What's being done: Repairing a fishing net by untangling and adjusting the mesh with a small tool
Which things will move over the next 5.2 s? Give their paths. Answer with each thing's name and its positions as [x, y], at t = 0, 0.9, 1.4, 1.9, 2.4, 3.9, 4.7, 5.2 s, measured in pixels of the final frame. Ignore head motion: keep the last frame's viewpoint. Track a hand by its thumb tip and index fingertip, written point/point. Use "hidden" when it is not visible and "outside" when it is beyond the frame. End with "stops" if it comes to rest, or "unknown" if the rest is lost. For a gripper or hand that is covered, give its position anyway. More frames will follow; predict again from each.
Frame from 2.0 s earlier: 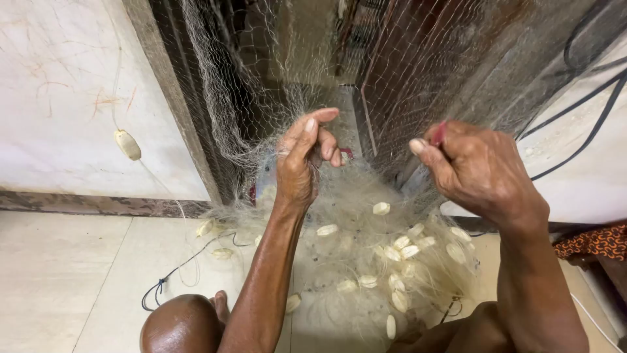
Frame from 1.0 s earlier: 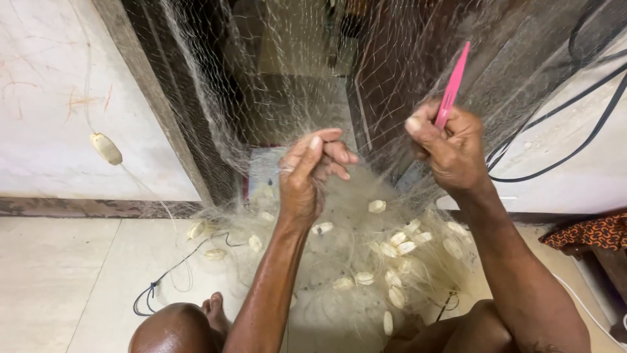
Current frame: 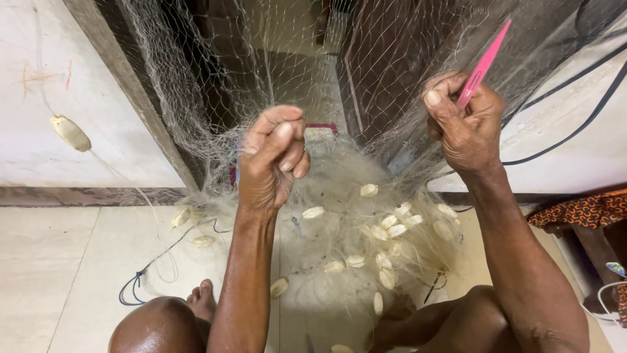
pink netting needle: [483, 66] [472, 78] [467, 83] [477, 79] [548, 48] [347, 208] [357, 193] [352, 191]
translucent fishing net with floats: [328, 176] [328, 177] [335, 173] [333, 170] [321, 164] [287, 128] stops
left hand: [283, 125]/[295, 110] [288, 128]/[294, 127] [290, 134]/[294, 132] [305, 147]/[297, 129] [288, 145]/[289, 135] [272, 153]/[274, 144] [276, 155]/[279, 146] [281, 156]/[283, 147]
right hand: [431, 92]/[438, 101] [420, 100]/[427, 108] [417, 104]/[425, 114] [421, 108]/[432, 105] [532, 84]/[490, 68] [359, 228]/[358, 222] [367, 215]/[369, 211] [361, 212]/[363, 210]

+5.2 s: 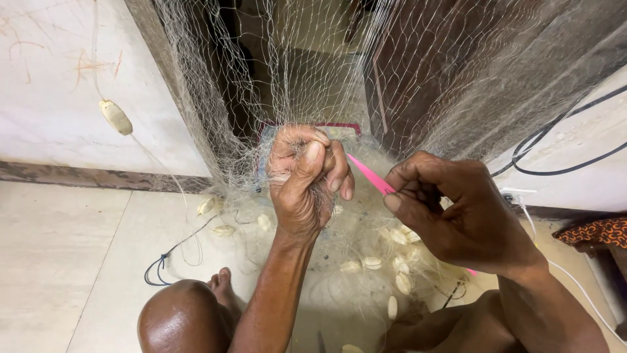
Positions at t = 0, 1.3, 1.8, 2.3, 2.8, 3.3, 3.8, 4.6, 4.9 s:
pink netting needle: [382, 186] [387, 214] [370, 202] [362, 194] [361, 173] [367, 164] [373, 154] [363, 167] [371, 162]
left hand: [316, 148]/[319, 140] [315, 148]/[319, 139] [327, 156]/[331, 143] [321, 148]/[326, 137] [329, 146]/[337, 140] [344, 157]/[356, 149] [333, 168]/[340, 161] [335, 162]/[341, 149] [364, 178]/[373, 161]
right hand: [390, 207]/[392, 205] [393, 233]/[404, 234] [378, 219]/[380, 217] [372, 201]/[368, 201] [372, 180]/[367, 179] [375, 172]/[372, 169] [378, 166]/[379, 161] [372, 174]/[370, 168] [371, 172]/[375, 153]

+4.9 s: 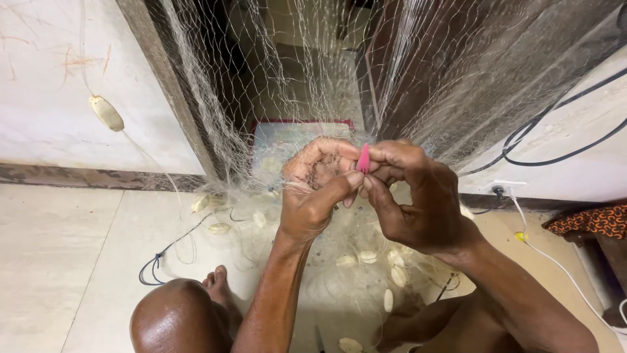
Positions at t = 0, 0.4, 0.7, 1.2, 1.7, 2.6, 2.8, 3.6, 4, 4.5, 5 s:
pink netting needle: [363, 160] [386, 152] [517, 159] [474, 160] [384, 196] [401, 182] [398, 185] [446, 162] [452, 162] [462, 163] [510, 169]
left hand: [357, 175]/[365, 159] [357, 171]/[359, 164] [343, 161]/[348, 154] [330, 151]/[346, 146] [330, 155]/[344, 150] [335, 156]/[350, 150] [331, 156]/[347, 149] [347, 172]/[349, 165] stops
right hand: [363, 170]/[367, 150] [375, 164]/[378, 163] [601, 165]/[584, 133] [437, 161]/[440, 167] [356, 211]/[366, 212] [357, 227]/[366, 178] [363, 196]/[371, 202] [395, 179]/[407, 178] [398, 183]/[409, 178] [405, 180]/[418, 175] [454, 200]/[454, 162]

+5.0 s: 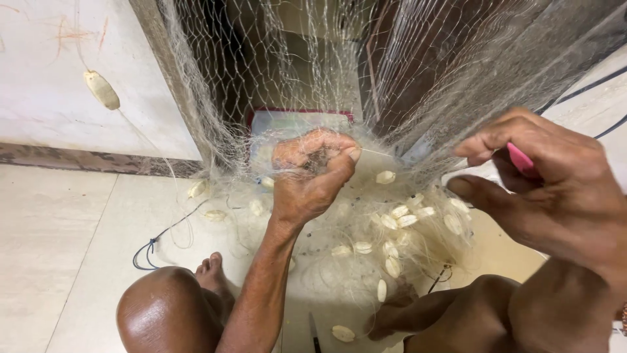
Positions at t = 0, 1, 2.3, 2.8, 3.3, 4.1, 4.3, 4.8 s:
pink netting needle: [521, 161] [322, 331] hidden hidden hidden [427, 294] [464, 342] [458, 291]
translucent fishing net with floats: [328, 118] [331, 119] [313, 118] [311, 119] [308, 117] [293, 111] stops
left hand: [353, 155]/[356, 151] [346, 151]/[346, 143] [331, 151]/[342, 148] [331, 151]/[341, 145] [323, 154]/[325, 140] [318, 147]/[320, 138] [322, 145]/[326, 136] [323, 140]/[327, 132]
right hand: [460, 192]/[463, 152] [286, 299]/[282, 286] unknown

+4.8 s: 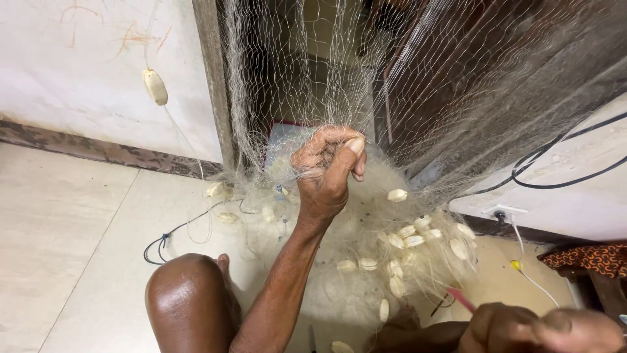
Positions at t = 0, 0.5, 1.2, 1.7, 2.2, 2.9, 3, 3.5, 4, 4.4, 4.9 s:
pink netting needle: [462, 301] [428, 255] [403, 195] [400, 201] [407, 188] [432, 158] [431, 156] [409, 166] [405, 167] [406, 165] [398, 164]
translucent fishing net with floats: [337, 117] [340, 119] [353, 126] [352, 127] [343, 118] [343, 121] [344, 121] [351, 128] [349, 129] [347, 127] [344, 125]
left hand: [356, 147]/[360, 140] [361, 149]/[366, 143] [367, 156]/[369, 139] [366, 154]/[368, 141] [352, 152]/[356, 142] [355, 155]/[360, 149] [357, 155]/[361, 149] [362, 167]/[374, 159] [362, 167]/[369, 155] [361, 161]/[366, 157] [358, 156]/[366, 155]
right hand: [527, 323]/outside [374, 235]/[392, 210] [369, 176]/[369, 183] [362, 182]/[364, 188] [400, 196]/[396, 172] [409, 168]/[404, 160] [402, 165]/[403, 161] [387, 175]/[395, 173] [370, 189]/[394, 177] [356, 183]/[355, 187] [346, 180]/[347, 183]

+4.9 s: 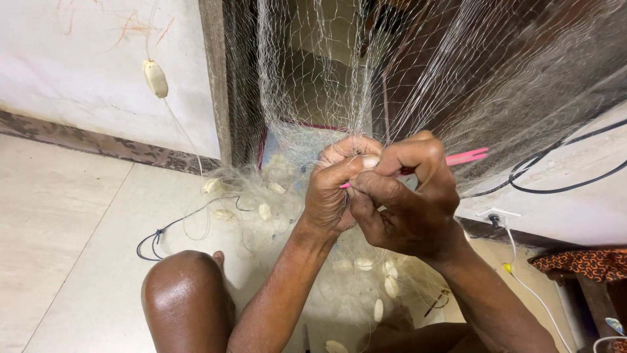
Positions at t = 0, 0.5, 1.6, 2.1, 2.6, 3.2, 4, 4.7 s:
pink netting needle: [411, 170] [382, 174] hidden hidden [621, 220] [449, 184] [446, 170] [438, 166]
translucent fishing net with floats: [355, 126] [355, 126] [348, 125] [348, 126] [361, 130] [363, 133] stops
left hand: [367, 160]/[375, 158] [370, 161]/[375, 156] [362, 157]/[368, 155] [365, 159]/[371, 155] [376, 168]/[380, 162] [376, 171]/[379, 166] [378, 173]/[380, 168] [383, 172]/[386, 167]
right hand: [356, 184]/[358, 187] [325, 211]/[322, 232] unknown

